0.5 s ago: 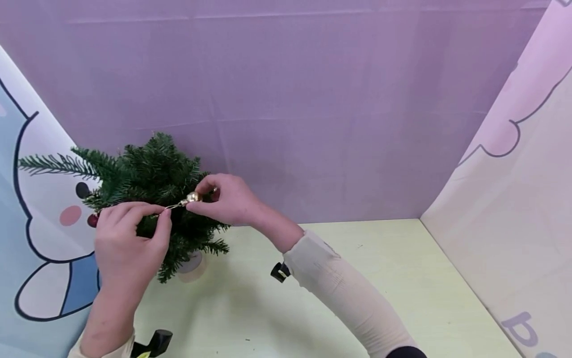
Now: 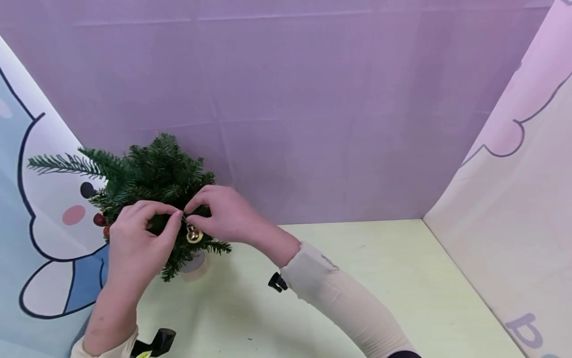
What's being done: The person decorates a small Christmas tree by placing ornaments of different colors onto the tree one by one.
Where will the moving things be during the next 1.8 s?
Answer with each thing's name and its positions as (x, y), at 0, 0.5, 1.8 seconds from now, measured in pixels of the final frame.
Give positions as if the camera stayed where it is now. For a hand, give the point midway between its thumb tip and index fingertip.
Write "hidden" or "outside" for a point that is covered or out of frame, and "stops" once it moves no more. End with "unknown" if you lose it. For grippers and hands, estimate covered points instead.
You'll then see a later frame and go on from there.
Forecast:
small gold ball ornament: (194, 235) (187, 233) (181, 209)
left hand: (176, 214) (173, 211) (159, 188)
right hand: (184, 218) (176, 215) (174, 187)

